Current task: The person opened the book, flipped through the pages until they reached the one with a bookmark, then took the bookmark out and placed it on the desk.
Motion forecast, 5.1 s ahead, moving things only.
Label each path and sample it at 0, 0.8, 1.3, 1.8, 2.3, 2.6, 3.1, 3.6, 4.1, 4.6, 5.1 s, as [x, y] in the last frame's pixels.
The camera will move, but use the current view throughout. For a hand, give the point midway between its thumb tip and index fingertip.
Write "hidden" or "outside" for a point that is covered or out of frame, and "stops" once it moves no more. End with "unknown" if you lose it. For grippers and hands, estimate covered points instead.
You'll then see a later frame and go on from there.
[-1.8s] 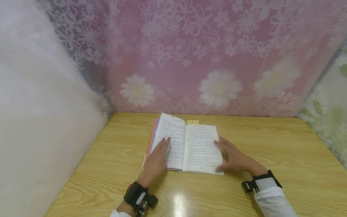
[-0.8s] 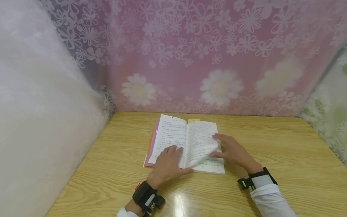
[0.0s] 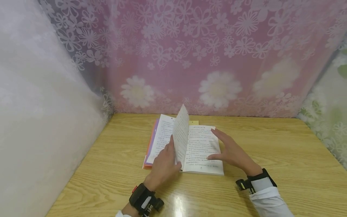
left hand: [178, 148] [169, 147] [177, 151] [180, 155] [187, 158] [184, 156] [179, 151] [163, 148] [170, 149] [176, 155] [187, 158]
right hand: [212, 143] [216, 152] [217, 155] [214, 151] [211, 147] [210, 144] [214, 144] [215, 146] [215, 154] [213, 154] [210, 148]

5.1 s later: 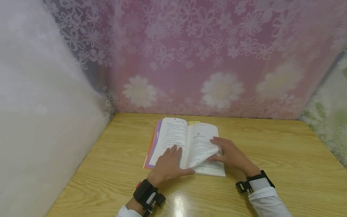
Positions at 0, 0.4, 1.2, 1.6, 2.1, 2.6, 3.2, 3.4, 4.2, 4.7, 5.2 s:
left hand: [189, 158] [186, 157] [172, 148] [163, 146] [166, 149] [174, 153] [190, 158] [190, 157] [171, 146] [170, 144] [180, 153]
right hand: [212, 149] [209, 147] [214, 150] [217, 152] [219, 156] [217, 156] [211, 149] [209, 148] [214, 144] [217, 150] [218, 157]

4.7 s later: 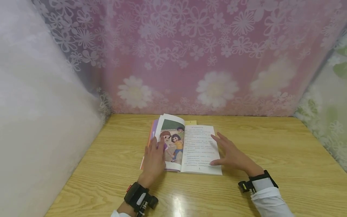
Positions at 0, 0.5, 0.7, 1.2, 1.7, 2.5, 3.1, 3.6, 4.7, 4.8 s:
yellow and orange bookmark: [191, 122] [191, 122] [191, 122] [191, 122] [191, 122] [191, 122] [191, 122] [189, 136] [214, 131] [220, 132]
left hand: [166, 144] [176, 153] [181, 155] [190, 157] [180, 148] [163, 146] [171, 153] stops
right hand: [213, 149] [214, 156] [212, 154] [208, 148] [208, 144] [214, 149] [209, 140] [201, 137] [221, 134] [229, 134]

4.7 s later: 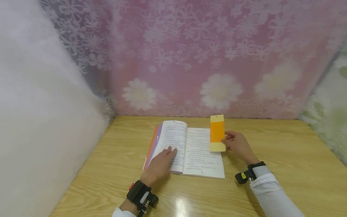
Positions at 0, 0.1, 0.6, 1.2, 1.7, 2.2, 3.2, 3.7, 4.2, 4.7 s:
paperback book with orange cover: [185, 149] [185, 149] [185, 149] [185, 149] [186, 148] [186, 148] [186, 147] [186, 146] [191, 146] [203, 147]
yellow and orange bookmark: [217, 133] [224, 134] [241, 142] stops
left hand: [174, 156] [174, 156] [174, 156] [172, 156] [170, 150] [174, 144] [153, 139] [152, 140] [163, 131] [192, 136]
right hand: [225, 136] [232, 137] [248, 150] [244, 143] [235, 143] [234, 143] [231, 147] [231, 149] [232, 149] [234, 149]

